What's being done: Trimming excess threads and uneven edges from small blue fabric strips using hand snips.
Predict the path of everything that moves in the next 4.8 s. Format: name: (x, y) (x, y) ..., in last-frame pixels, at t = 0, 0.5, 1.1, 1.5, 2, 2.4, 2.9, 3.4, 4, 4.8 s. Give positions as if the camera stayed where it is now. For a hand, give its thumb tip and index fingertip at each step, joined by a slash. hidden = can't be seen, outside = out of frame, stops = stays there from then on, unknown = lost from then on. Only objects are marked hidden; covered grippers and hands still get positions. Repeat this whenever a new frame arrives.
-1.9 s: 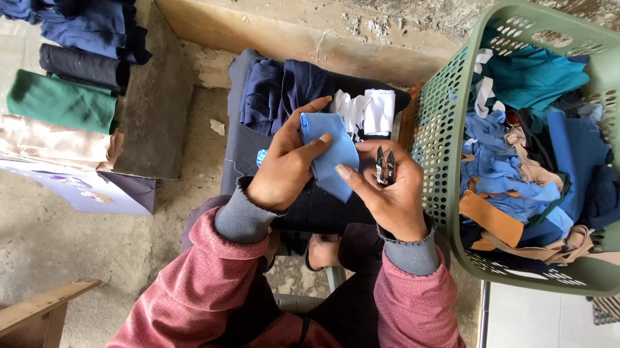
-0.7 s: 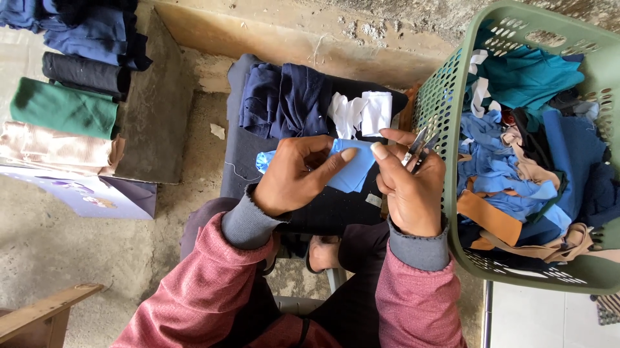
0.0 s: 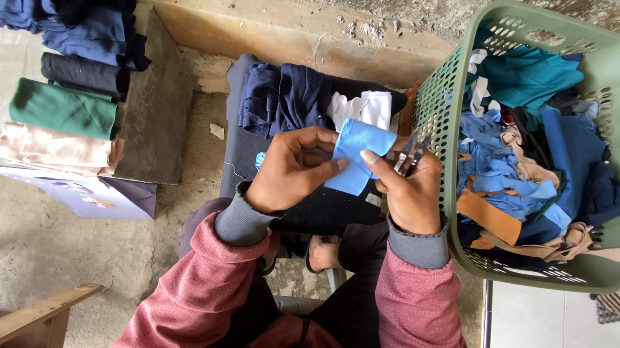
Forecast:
metal thread snips: (410, 155) (436, 152) (507, 142) (511, 145) (481, 143) (473, 143) (471, 148) (453, 142) (352, 159) (348, 155)
small folded blue fabric strip: (358, 155) (375, 162) (375, 152) (378, 158) stops
long light blue fabric strip: hidden hidden (296, 173) (296, 173) (296, 173) (296, 173) (303, 178) (345, 157) (334, 177) (325, 179)
crumpled light blue fabric scrap: (261, 160) (261, 160) (261, 160) (261, 160) (261, 160) (261, 160) (287, 178) (306, 158) (304, 182) (321, 210)
left hand: (344, 164)/(348, 147) (368, 161)/(361, 136) (364, 153)/(360, 142) (353, 148)/(347, 145) (280, 169)/(265, 163) (276, 158)/(267, 149) (294, 160)/(293, 157) (308, 149)/(307, 146) (303, 145)/(303, 146) (309, 148)/(313, 150)
right hand: (368, 158)/(376, 152) (400, 162)/(396, 149) (483, 136)/(476, 126) (492, 134)/(483, 130) (459, 128)/(447, 130) (446, 131)/(439, 135) (442, 132)/(436, 137) (424, 132)/(415, 143) (327, 177)/(332, 153) (312, 171)/(318, 149)

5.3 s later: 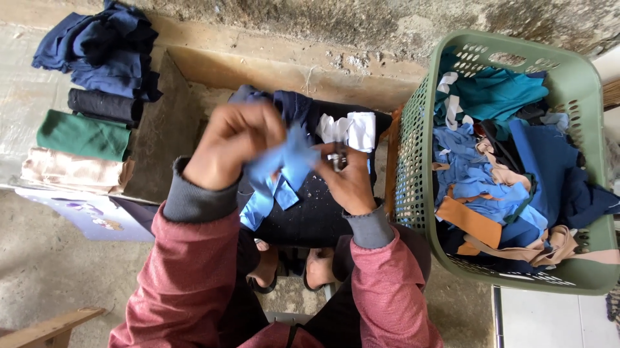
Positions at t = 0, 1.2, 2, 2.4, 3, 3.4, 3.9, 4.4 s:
metal thread snips: (337, 158) (365, 168) (373, 144) (378, 155) (376, 159) (382, 155) (382, 153) (367, 159)
long light blue fabric strip: (288, 158) (321, 144) (327, 142) (316, 149) (315, 149) (319, 145) (331, 144) (322, 140)
left hand: (277, 138)/(283, 143) (327, 134)/(328, 120) (330, 147)/(331, 125) (327, 135)/(332, 127) (323, 132)/(332, 128) (327, 133)/(331, 125) (333, 152)/(333, 130) (320, 132)/(312, 105)
right hand: (309, 158)/(311, 151) (323, 172)/(328, 171) (357, 148)/(345, 152) (335, 156)/(343, 150) (330, 161)/(339, 153) (342, 146)/(344, 139) (350, 149)/(351, 143) (329, 162)/(341, 171)

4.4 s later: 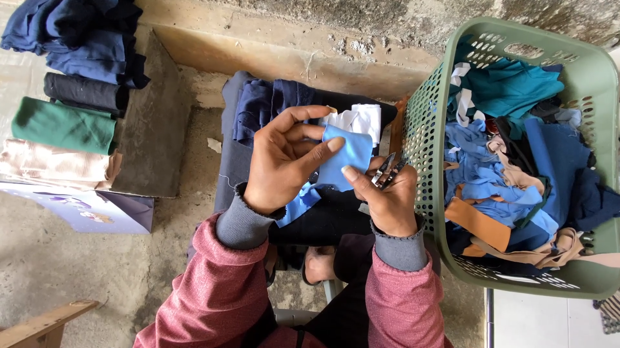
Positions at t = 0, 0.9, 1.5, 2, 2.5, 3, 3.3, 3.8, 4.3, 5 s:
metal thread snips: (387, 171) (400, 160) (389, 168) (393, 171) (395, 169) (404, 167) (402, 168) (408, 164) (414, 162) (394, 174)
long light blue fabric strip: (345, 158) (343, 136) (347, 156) (347, 154) (346, 155) (358, 160) (354, 150) (345, 168) (347, 173) (359, 149)
left hand: (338, 142)/(329, 111) (344, 153)/(342, 133) (340, 148)/(339, 121) (334, 136)/(329, 116) (334, 138)/(331, 118) (350, 173)/(353, 130) (343, 159)/(341, 122) (333, 144)/(329, 129) (343, 167)/(350, 157) (363, 135)/(369, 125)
right hand: (345, 173)/(357, 183) (357, 160)/(364, 147) (345, 163)/(355, 166) (352, 168)/(359, 175) (357, 156)/(359, 165) (377, 145)/(380, 145) (356, 158)/(374, 132) (365, 155)/(371, 148) (376, 160)/(373, 147) (339, 165)/(366, 154)

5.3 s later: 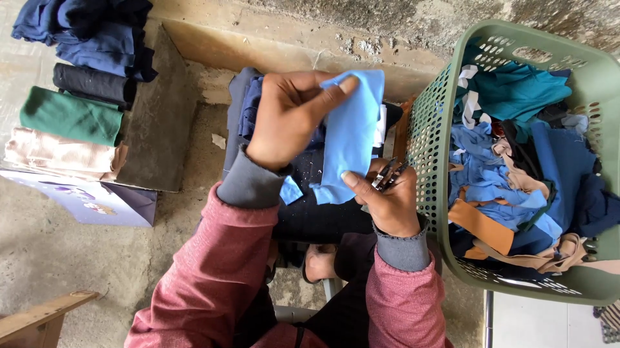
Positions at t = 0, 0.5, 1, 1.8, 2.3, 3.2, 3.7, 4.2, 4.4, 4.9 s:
metal thread snips: (388, 176) (399, 174) (388, 169) (381, 167) (422, 161) (421, 169) (406, 176) (391, 186) (386, 190) (417, 168)
long light blue fabric strip: (351, 135) (342, 131) (338, 131) (366, 145) (369, 188) (355, 179) (345, 186) (336, 192) (333, 188) (347, 195)
left hand: (349, 85)/(353, 83) (327, 76)/(321, 94) (326, 78)/(327, 88) (359, 145)/(369, 130) (344, 258)/(360, 244) (336, 200)/(339, 189) (346, 184)/(348, 178) (339, 177)/(326, 162) (330, 171)/(312, 159) (337, 207)/(330, 195)
right hand: (344, 175)/(360, 192) (362, 174)/(370, 175) (354, 164)/(372, 194) (346, 154)/(352, 145) (391, 150)/(386, 146) (394, 175)/(381, 148) (379, 185)/(363, 155) (360, 199)/(353, 162) (356, 190)/(345, 161) (390, 184)/(381, 139)

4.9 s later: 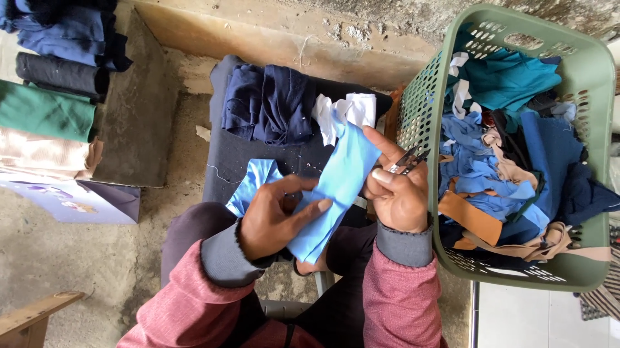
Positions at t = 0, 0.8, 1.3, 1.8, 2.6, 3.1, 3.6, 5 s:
metal thread snips: (407, 161) (408, 163) (416, 159) (414, 163) (385, 178) (391, 180) (378, 189) (383, 166)
long light blue fabric strip: (334, 190) (335, 195) (336, 191) (335, 191) (338, 127) (341, 151) (324, 146) (334, 138)
left hand: (324, 203)/(317, 190) (319, 216)/(311, 164) (320, 217)/(317, 169) (315, 219)/(314, 173) (301, 120)/(316, 75) (322, 128)/(326, 123) (308, 89)/(301, 113) (334, 120)/(323, 146)
right hand: (379, 178)/(369, 131) (377, 173)/(372, 132) (379, 165)/(379, 130) (376, 173)/(380, 133) (349, 184)/(364, 206) (353, 188)/(358, 205) (343, 196)/(361, 213) (342, 158)/(356, 127)

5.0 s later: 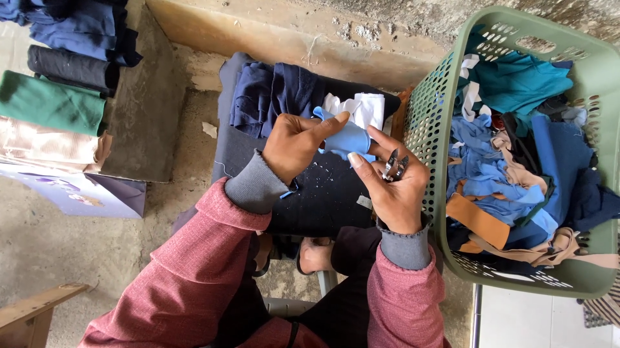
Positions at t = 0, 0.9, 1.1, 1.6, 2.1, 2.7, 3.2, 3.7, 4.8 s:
metal thread snips: (393, 167) (418, 148) (414, 154) (419, 153) (454, 154) (457, 154) (417, 151) (424, 150) (378, 182)
long light blue fabric strip: (344, 138) (354, 157) (352, 161) (360, 160) (377, 170) (378, 163) (366, 156) (351, 177) (339, 138)
left hand: (344, 120)/(332, 146) (350, 155)/(372, 145) (350, 144)/(356, 159) (362, 174)/(368, 145) (357, 198)/(352, 200) (340, 201)/(317, 202) (370, 173)/(361, 152) (356, 148)/(351, 171) (329, 110)/(334, 130)
right hand: (352, 158)/(367, 128) (380, 146)/(376, 137) (368, 150)/(376, 133) (384, 146)/(383, 142) (414, 136)/(411, 151) (423, 132)/(419, 143) (378, 146)/(377, 152) (390, 139)/(394, 127) (341, 166)/(341, 158)

